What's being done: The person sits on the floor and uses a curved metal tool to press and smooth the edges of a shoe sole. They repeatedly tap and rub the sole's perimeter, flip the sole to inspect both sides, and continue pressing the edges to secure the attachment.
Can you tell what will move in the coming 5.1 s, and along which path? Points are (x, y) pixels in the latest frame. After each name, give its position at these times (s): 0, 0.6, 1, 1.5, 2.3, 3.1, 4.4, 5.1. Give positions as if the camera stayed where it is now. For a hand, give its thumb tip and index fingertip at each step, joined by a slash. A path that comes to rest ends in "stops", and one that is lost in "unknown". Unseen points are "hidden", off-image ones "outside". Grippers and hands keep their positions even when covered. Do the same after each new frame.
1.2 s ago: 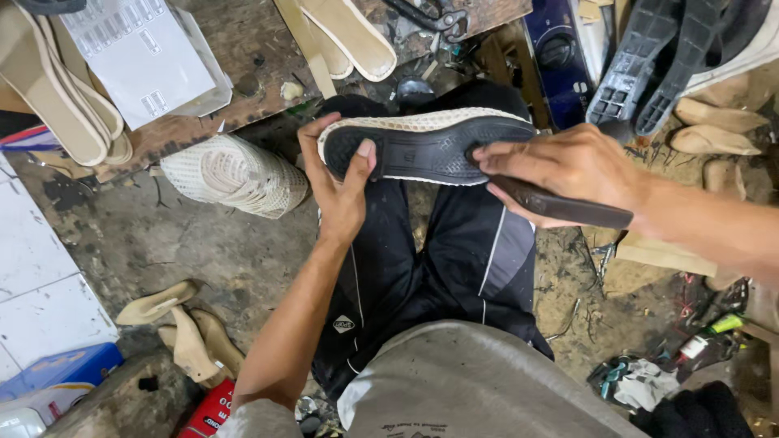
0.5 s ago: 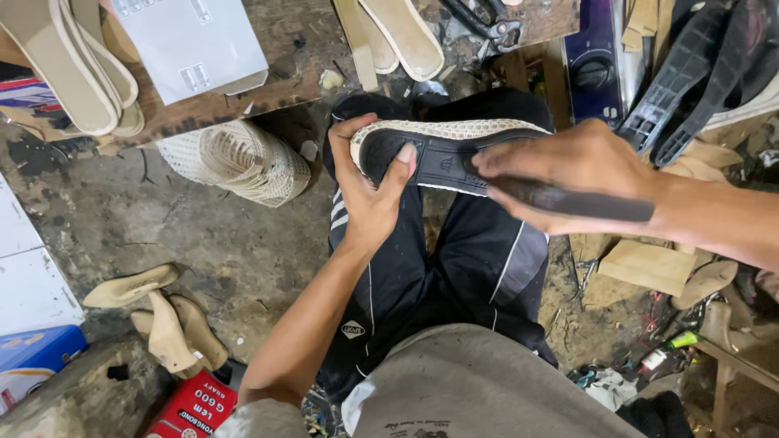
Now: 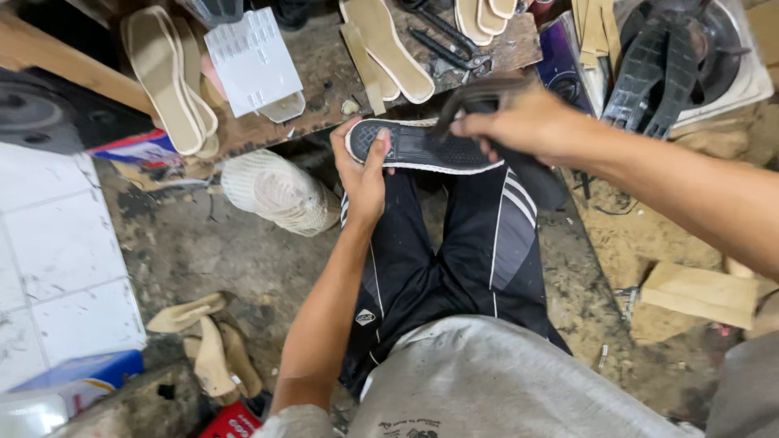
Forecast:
cream mesh shoe with black sole: (426, 146) (420, 143) (416, 144) (419, 145) (413, 144) (427, 142) (438, 158) (432, 167)
curved metal hammer with black handle: (505, 116) (556, 159) (537, 171) (627, 231) (551, 174) (494, 191) (483, 262) (494, 312)
left hand: (382, 135)/(360, 119) (366, 143)/(348, 128) (361, 143)/(345, 127) (359, 144)/(342, 128) (359, 142)/(340, 127) (347, 135)/(359, 126) (360, 166)/(367, 146) unknown
right hand: (451, 130)/(450, 127) (508, 189)/(507, 195) (498, 198)/(491, 202) (575, 230)/(571, 208) (530, 200)/(516, 203) (462, 204)/(467, 193) (479, 266)/(488, 247) (519, 286)/(534, 288)

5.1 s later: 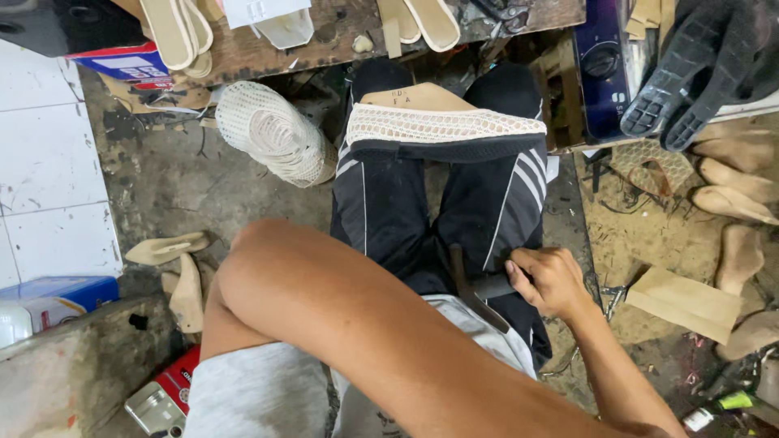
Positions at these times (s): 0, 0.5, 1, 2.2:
cream mesh shoe with black sole: (441, 127) (441, 127) (479, 198) (466, 247)
curved metal hammer with black handle: (480, 290) (493, 307) stops
right hand: (509, 268)/(524, 272) (526, 230)/(533, 230) (499, 196)/(459, 177) (453, 293)/(459, 216)

